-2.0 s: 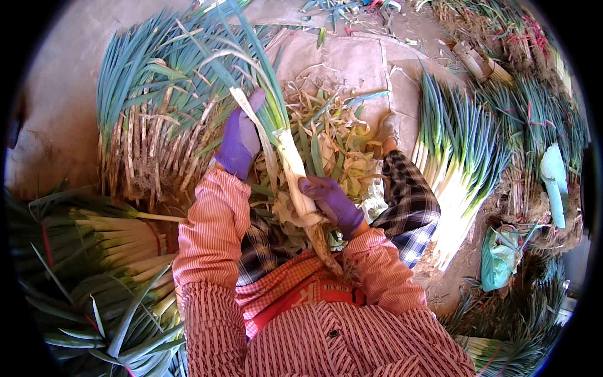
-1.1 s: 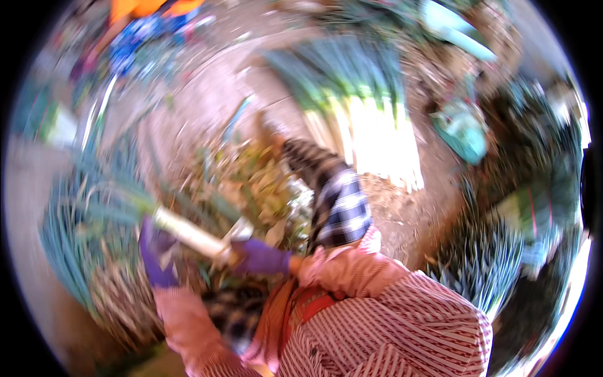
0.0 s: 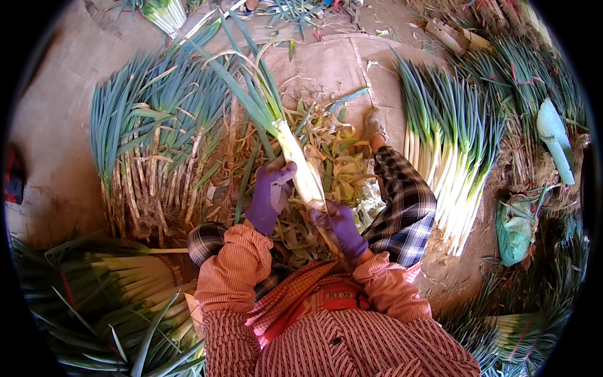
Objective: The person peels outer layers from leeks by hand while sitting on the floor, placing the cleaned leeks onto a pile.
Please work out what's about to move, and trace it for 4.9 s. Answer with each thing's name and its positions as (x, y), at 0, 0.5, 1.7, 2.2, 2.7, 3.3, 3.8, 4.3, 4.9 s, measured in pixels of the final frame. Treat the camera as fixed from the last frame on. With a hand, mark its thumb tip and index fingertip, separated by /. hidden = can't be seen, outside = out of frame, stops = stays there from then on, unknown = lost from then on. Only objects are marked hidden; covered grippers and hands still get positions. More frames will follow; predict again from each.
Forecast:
thick leek with loose outer skin: (289, 146) (285, 154) (577, 227) hidden hidden hidden hidden hidden hidden
thick leek with broad leaves: hidden hidden hidden hidden hidden (199, 160) (230, 158) (294, 161) (291, 173)
left hand: (285, 164)/(293, 156) (292, 162)/(295, 146) (261, 155)/(261, 163) (257, 162)/(263, 171) (170, 172)/(173, 155) (199, 204)/(196, 208) (233, 191)/(233, 193) (265, 157)/(271, 173) (268, 130)/(278, 129)
right hand: (313, 212)/(308, 212) (315, 218)/(312, 207) (568, 229)/(562, 239) (423, 137)/(424, 139) (266, 170)/(263, 169) (276, 217)/(274, 209) (240, 172)/(236, 165) (319, 209)/(317, 172) (291, 164)/(293, 153)

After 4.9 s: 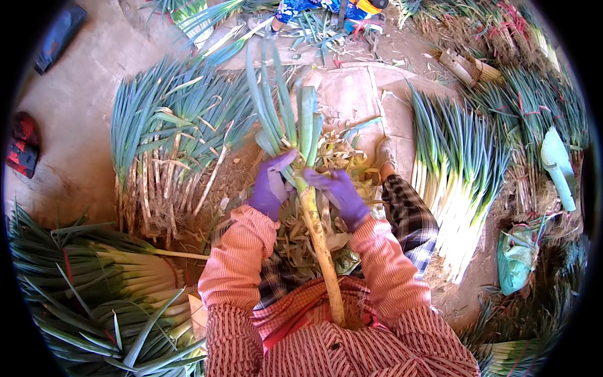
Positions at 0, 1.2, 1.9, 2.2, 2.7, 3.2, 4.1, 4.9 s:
thick leek with broad leaves: (305, 193) (291, 183) (294, 187) (304, 198) (311, 193) (315, 194) (266, 188) (271, 179)
left hand: (288, 152)/(296, 152) (259, 142)/(276, 151) (282, 169)/(283, 167) (295, 183)/(301, 179) (330, 277)/(327, 266) (279, 171)/(282, 163) (250, 149)/(255, 151) (254, 149)/(269, 149)
right hand: (307, 185)/(309, 175) (314, 232)/(306, 236) (315, 226)/(309, 220) (314, 179)/(307, 180) (309, 170)/(303, 159) (312, 160)/(303, 166) (320, 256)/(320, 249) (284, 207)/(282, 212)

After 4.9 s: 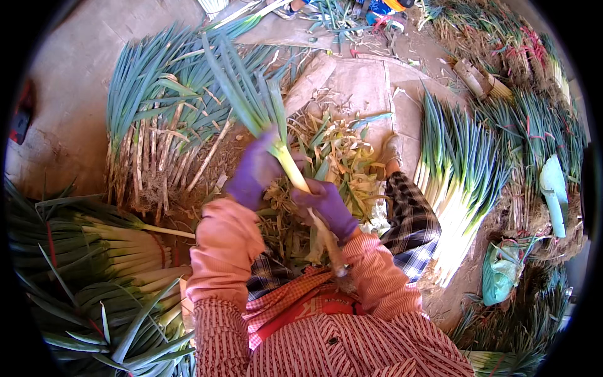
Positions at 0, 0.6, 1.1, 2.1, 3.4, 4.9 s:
thick leek with broad leaves: (285, 160) (246, 153) (237, 150) (247, 144) (236, 140) (239, 147)
left hand: (271, 126)/(285, 128) (229, 110)/(232, 110) (215, 107)/(220, 103) (246, 114)/(233, 102) (235, 103)/(224, 97) (238, 104)/(225, 99)
right hand: (298, 192)/(293, 197) (357, 300)/(354, 296) (347, 230)/(359, 208) (292, 198)/(294, 208) (336, 265)/(335, 245) (302, 236)/(312, 236)

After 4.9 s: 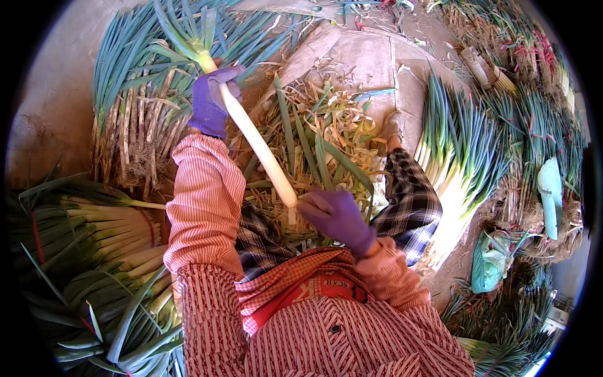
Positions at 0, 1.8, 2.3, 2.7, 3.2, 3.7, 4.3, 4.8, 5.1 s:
thick leek with broad leaves: (236, 111) (450, 197) hidden hidden hidden hidden hidden hidden hidden
slender leek with brown skin: (201, 108) (201, 108) (201, 108) (216, 88) (223, 68) (275, 39) (240, 32) (180, 44) (233, 47)
heap of leek peelings: (320, 151) (320, 151) (320, 151) (320, 151) (320, 151) (320, 151) (305, 147) (309, 148) (324, 97)
left hand: (237, 66)/(222, 60) (328, 208)/(333, 194) (258, 117)/(248, 117) (207, 128)/(199, 125) (210, 113)/(211, 115) (276, 87)/(278, 85) (226, 58)/(233, 48) (187, 99)/(204, 77) (231, 117)/(240, 99)
right hand: (302, 212)/(313, 212) (433, 230)/(424, 231) (438, 161)/(436, 155) (356, 205)/(370, 202) (341, 175)/(341, 177) (337, 184)/(339, 187) (349, 202)/(361, 203) (295, 196)/(303, 187) (332, 105)/(323, 103)

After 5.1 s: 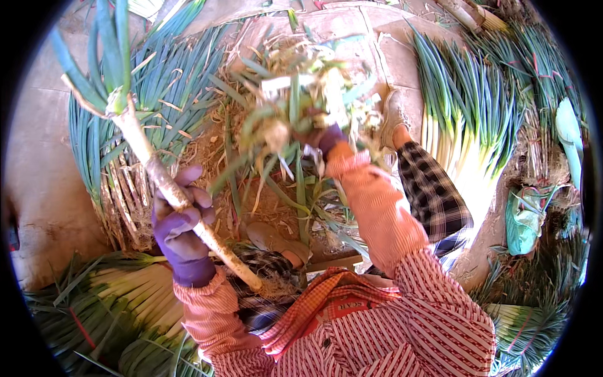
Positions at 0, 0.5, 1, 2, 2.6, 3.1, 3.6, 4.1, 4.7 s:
slender leek with brown skin: (143, 151) (160, 152) (148, 166) (118, 245) (163, 257) (122, 274) (160, 207) (210, 261) (257, 190)
heap of leek peelings: (297, 104) (289, 128) (268, 108) (295, 111) stops
left hand: (183, 215)/(186, 186) (188, 208)/(190, 180) (175, 215)/(176, 193) (190, 223)/(188, 208) (287, 261)/(254, 228) (109, 239)/(111, 229) (206, 185)/(220, 159) (173, 178)/(199, 176) (308, 234)/(308, 222)
right hand: (306, 113)/(296, 114) (317, 203)/(319, 196) (277, 73)/(283, 73) (250, 236)/(243, 233) (253, 249)/(251, 244) (238, 329)/(227, 319) (295, 266)/(283, 247) (310, 266)/(311, 270) (327, 216)/(322, 226)

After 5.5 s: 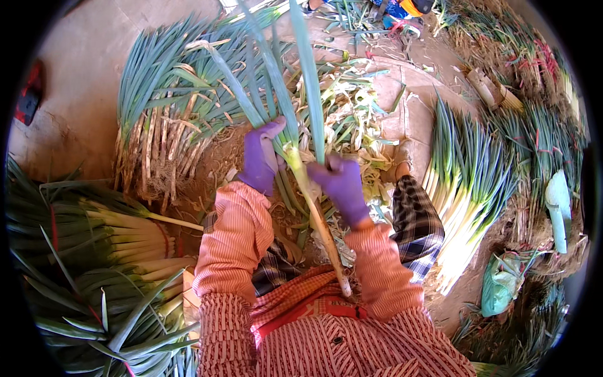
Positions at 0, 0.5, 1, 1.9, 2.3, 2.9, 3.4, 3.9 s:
slender leek with brown skin: (299, 172) (292, 158) (300, 162) (280, 146) (245, 148) (231, 146) (228, 145) (208, 149)
left hand: (281, 121)/(287, 126) (275, 106)/(282, 111) (291, 110)/(293, 111) (274, 100)/(285, 102) (227, 92)/(240, 96) (214, 93)/(228, 96) (208, 93)/(220, 96) (192, 103)/(206, 101)
right hand: (310, 166)/(323, 178) (313, 165)/(308, 164) (309, 150)/(307, 149) (305, 187)/(297, 203) (349, 271)/(341, 261) (319, 204)/(323, 198) (327, 229)/(335, 232) (275, 224)/(278, 218)

